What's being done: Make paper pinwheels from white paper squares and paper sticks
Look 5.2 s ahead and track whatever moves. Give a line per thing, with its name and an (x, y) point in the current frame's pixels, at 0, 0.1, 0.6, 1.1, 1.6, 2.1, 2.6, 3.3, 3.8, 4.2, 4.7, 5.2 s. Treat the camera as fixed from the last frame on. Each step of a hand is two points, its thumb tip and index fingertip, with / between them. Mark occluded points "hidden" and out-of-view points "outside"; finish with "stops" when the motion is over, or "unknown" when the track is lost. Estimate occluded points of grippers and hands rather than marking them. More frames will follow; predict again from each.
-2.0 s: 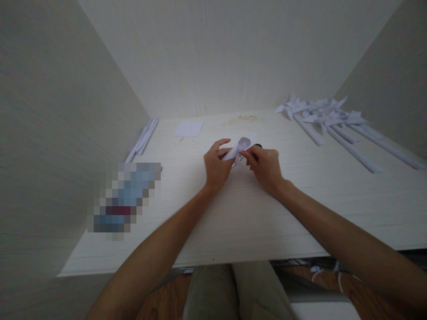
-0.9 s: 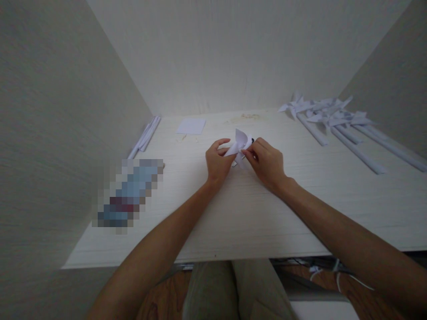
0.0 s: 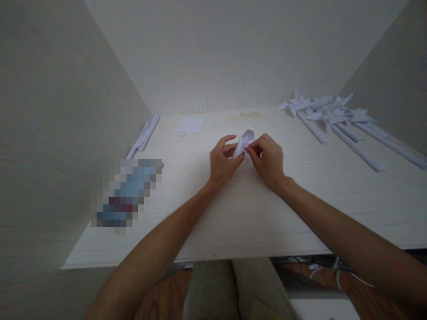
left hand: (245, 154)/(237, 137) (246, 154)/(238, 137) (247, 155)/(240, 138) (248, 156)/(242, 139) (243, 148)/(247, 144) (235, 148)/(242, 147) (235, 150)/(241, 150) (237, 151)/(243, 150) (236, 152)/(242, 155) (236, 153)/(242, 158) (237, 152)/(243, 153) (237, 151)/(242, 151)
right hand: (247, 147)/(249, 152) (247, 147)/(250, 152) (248, 147)/(250, 152) (248, 147)/(251, 153) (249, 147)/(245, 151) (251, 147)/(251, 143) (251, 149)/(252, 144) (252, 149)/(253, 144) (251, 148)/(253, 145) (250, 149)/(254, 143) (249, 148)/(249, 147) (251, 147)/(248, 147)

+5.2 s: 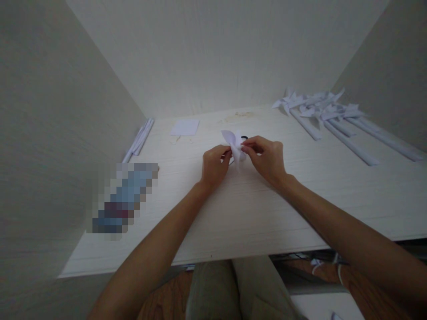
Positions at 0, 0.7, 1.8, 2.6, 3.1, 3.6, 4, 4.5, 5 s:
left hand: (231, 152)/(236, 152) (228, 154)/(237, 155) (230, 156)/(238, 157) (232, 155)/(238, 158) (233, 155)/(233, 163) (234, 155)/(236, 163) stops
right hand: (244, 148)/(241, 148) (242, 153)/(238, 149) (243, 152)/(241, 150) (243, 151)/(243, 157) (243, 152)/(243, 157) stops

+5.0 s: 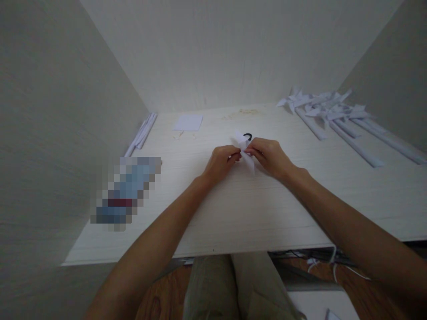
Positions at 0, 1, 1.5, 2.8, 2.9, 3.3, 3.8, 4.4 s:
right hand: (246, 151)/(248, 157) (248, 148)/(246, 146) (247, 148)/(247, 149) (246, 149)/(245, 152) stops

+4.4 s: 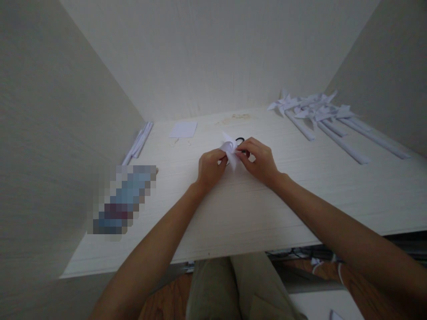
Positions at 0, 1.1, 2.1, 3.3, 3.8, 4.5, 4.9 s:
left hand: (227, 156)/(226, 164) (229, 155)/(233, 158) stops
right hand: (237, 153)/(236, 154) (236, 155)/(235, 156) (237, 156)/(237, 155) (237, 153)/(236, 157) (239, 151)/(239, 154) (233, 158)/(239, 157) (231, 160)/(237, 156)

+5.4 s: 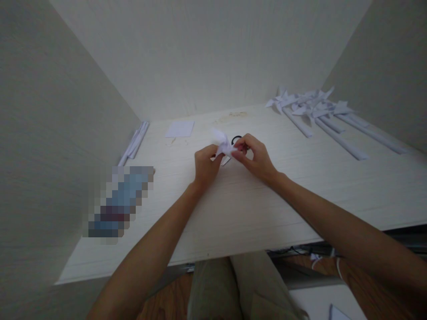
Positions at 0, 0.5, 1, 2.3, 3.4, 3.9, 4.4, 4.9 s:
white paper pinwheel head with toothpick: (225, 147) (225, 146) (224, 146) (219, 142) (225, 145) (224, 144) (219, 141) (208, 140)
left hand: (224, 151)/(226, 155) (224, 150)/(228, 152) (224, 151)/(229, 154) (221, 147)/(221, 150) (228, 153)/(229, 152) (227, 152)/(228, 152) (223, 148)/(221, 151) (216, 145)/(215, 147)
right hand: (233, 153)/(235, 150) (245, 140)/(238, 131) (233, 151)/(232, 136) (242, 141)/(238, 132) (233, 150)/(234, 136) (232, 150)/(233, 137) (248, 135)/(241, 129) (259, 126)/(252, 127)

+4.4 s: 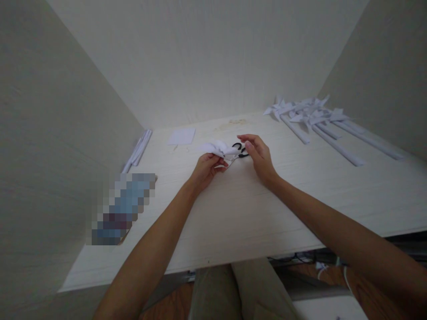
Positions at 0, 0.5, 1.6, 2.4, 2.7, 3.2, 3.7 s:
white paper pinwheel head with toothpick: (220, 149) (209, 148) (202, 148) (213, 153) (228, 160) (234, 165) (237, 160)
left hand: (223, 155)/(221, 159) (216, 153)/(216, 155) (206, 152)/(203, 155) (215, 157)/(215, 161) (226, 165)/(224, 172) (229, 169)/(226, 176) (217, 164)/(217, 171)
right hand: (246, 144)/(240, 138) (257, 135)/(251, 135) (253, 139)/(250, 138) (239, 146)/(235, 146) (233, 158)/(228, 152) (231, 167)/(230, 159) (234, 164)/(233, 155)

